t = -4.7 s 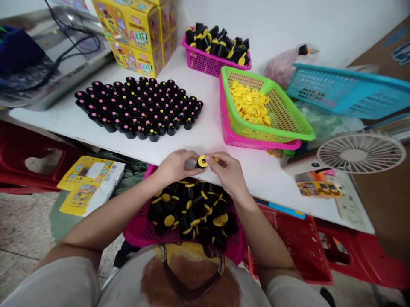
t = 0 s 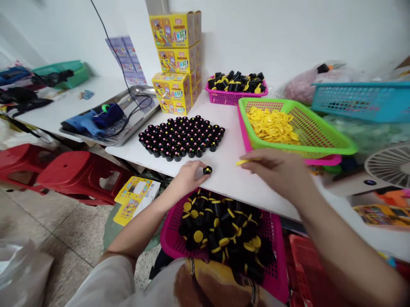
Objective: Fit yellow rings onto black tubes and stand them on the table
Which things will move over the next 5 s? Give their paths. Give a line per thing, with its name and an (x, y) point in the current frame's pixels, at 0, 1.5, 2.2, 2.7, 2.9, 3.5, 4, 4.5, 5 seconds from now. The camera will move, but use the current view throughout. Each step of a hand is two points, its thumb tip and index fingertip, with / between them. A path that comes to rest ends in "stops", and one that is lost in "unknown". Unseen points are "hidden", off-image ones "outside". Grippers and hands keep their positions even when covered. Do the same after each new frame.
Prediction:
black tube: (207, 171) (214, 174) (210, 173) (221, 211) (225, 215) (230, 232) (224, 228) (220, 223) (224, 228)
yellow ring cap: (242, 162) (216, 171) (213, 169) (226, 203) (228, 208) (233, 222) (234, 224) (227, 218) (225, 218)
left hand: (207, 175)/(205, 169) (216, 180)/(215, 165) (217, 178)/(212, 163) (229, 215)/(229, 193) (232, 220)/(231, 191) (236, 235)/(233, 192) (233, 239)/(240, 219) (231, 233)/(235, 210) (217, 201)/(217, 197)
right hand: (241, 161)/(240, 157) (214, 170)/(216, 167) (210, 170)/(209, 167) (226, 214)/(219, 195) (226, 221)/(219, 199) (223, 243)/(225, 213) (237, 242)/(229, 230) (228, 232)/(223, 214) (230, 227)/(220, 212)

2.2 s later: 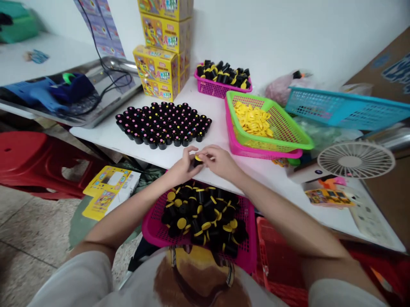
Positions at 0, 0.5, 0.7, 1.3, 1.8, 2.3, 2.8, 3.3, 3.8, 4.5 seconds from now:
black tube: (197, 161) (210, 195) (212, 199) (218, 212) (212, 210) (209, 206) (211, 211) (214, 205) hidden hidden
yellow ring cap: (199, 158) (213, 189) (214, 193) (220, 204) (219, 207) (214, 202) (212, 202) (214, 194) hidden hidden
left hand: (203, 167)/(199, 152) (216, 199)/(217, 178) (218, 204)/(218, 177) (223, 216)/(220, 178) (217, 221)/(224, 202) (216, 215)/(221, 194) (206, 186)/(203, 184) (207, 185)/(208, 184) (189, 207)/(199, 201) (203, 137)/(201, 130)
right hand: (196, 159)/(196, 156) (212, 198)/(209, 180) (212, 205)/(208, 184) (210, 224)/(215, 195) (223, 222)/(217, 211) (214, 214)/(212, 197) (215, 210)/(209, 196) (211, 213)/(210, 189) (288, 138)/(279, 136) (245, 127)/(239, 125)

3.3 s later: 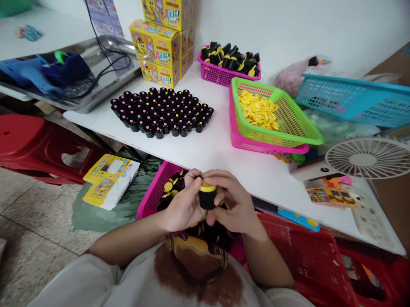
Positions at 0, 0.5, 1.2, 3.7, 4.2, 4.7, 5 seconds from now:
black tube: hidden hidden (202, 123) hidden hidden (190, 211) hidden
left hand: (201, 177)/(203, 176) (184, 199)/(195, 193) (202, 127)/(201, 119) unknown
right hand: (203, 206)/(203, 182) (296, 129)/(285, 127) (248, 118)/(242, 116) unknown

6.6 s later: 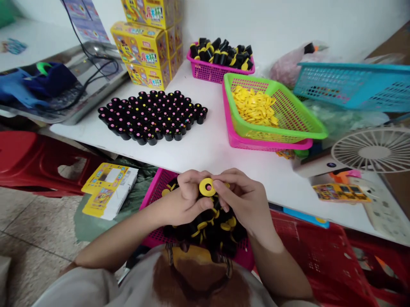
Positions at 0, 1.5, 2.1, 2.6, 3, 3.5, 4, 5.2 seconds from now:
black tube: (206, 192) (210, 220) (186, 213) hidden hidden hidden hidden hidden
yellow ring cap: (208, 187) (211, 215) (188, 208) hidden hidden hidden hidden hidden
black tube: hidden hidden hidden hidden (203, 114) (215, 161) (206, 186) (205, 206)
yellow ring cap: hidden hidden hidden hidden hidden (258, 101) (213, 180) (206, 194)
left hand: (213, 203)/(212, 187) (208, 222)/(217, 210) (194, 222)/(206, 198) (208, 127)/(213, 108) (206, 122)/(204, 107) (220, 169)/(220, 160) (213, 197)/(206, 174) (204, 180)/(206, 174)
right hand: (213, 184)/(211, 181) (214, 225)/(198, 198) (229, 192)/(222, 171) (253, 118)/(250, 107) (243, 124)/(235, 119) (251, 106)/(253, 104) (227, 191)/(220, 181) (207, 206)/(204, 192)

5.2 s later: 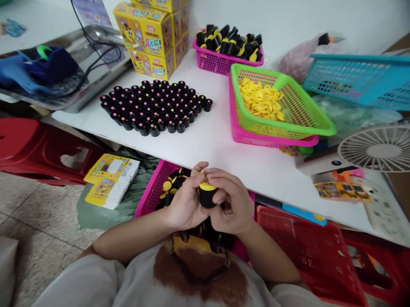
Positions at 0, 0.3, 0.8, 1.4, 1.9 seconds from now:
black tube: (208, 197) (207, 198) (212, 213) (204, 213) hidden
yellow ring cap: (208, 185) (211, 186) (218, 201) (202, 198) hidden
left hand: (208, 170)/(209, 166) (204, 172)/(212, 159) (199, 183)/(216, 168) (191, 198)/(208, 173) (210, 105)/(208, 94)
right hand: (210, 197)/(207, 182) (208, 199)/(210, 174) (211, 210)/(214, 199) (214, 211)/(211, 177) (246, 108)/(242, 95)

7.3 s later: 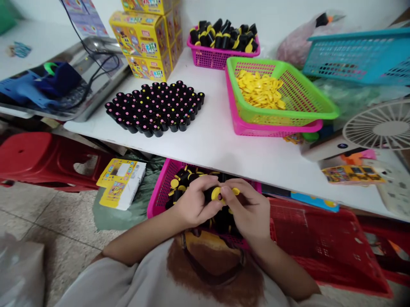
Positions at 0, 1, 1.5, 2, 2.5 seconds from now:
black tube: (212, 197) (220, 211) (219, 219) (201, 187) hidden
yellow ring cap: (218, 194) (220, 197) (226, 224) (203, 197) (203, 197)
left hand: (221, 206)/(214, 179) (214, 191)/(220, 180) (227, 244)/(224, 217) (189, 170)/(188, 153) (161, 134)/(150, 124)
right hand: (221, 187)/(218, 190) (224, 213)/(223, 187) (236, 232)/(215, 190) (209, 205)/(209, 175) (251, 94)/(249, 90)

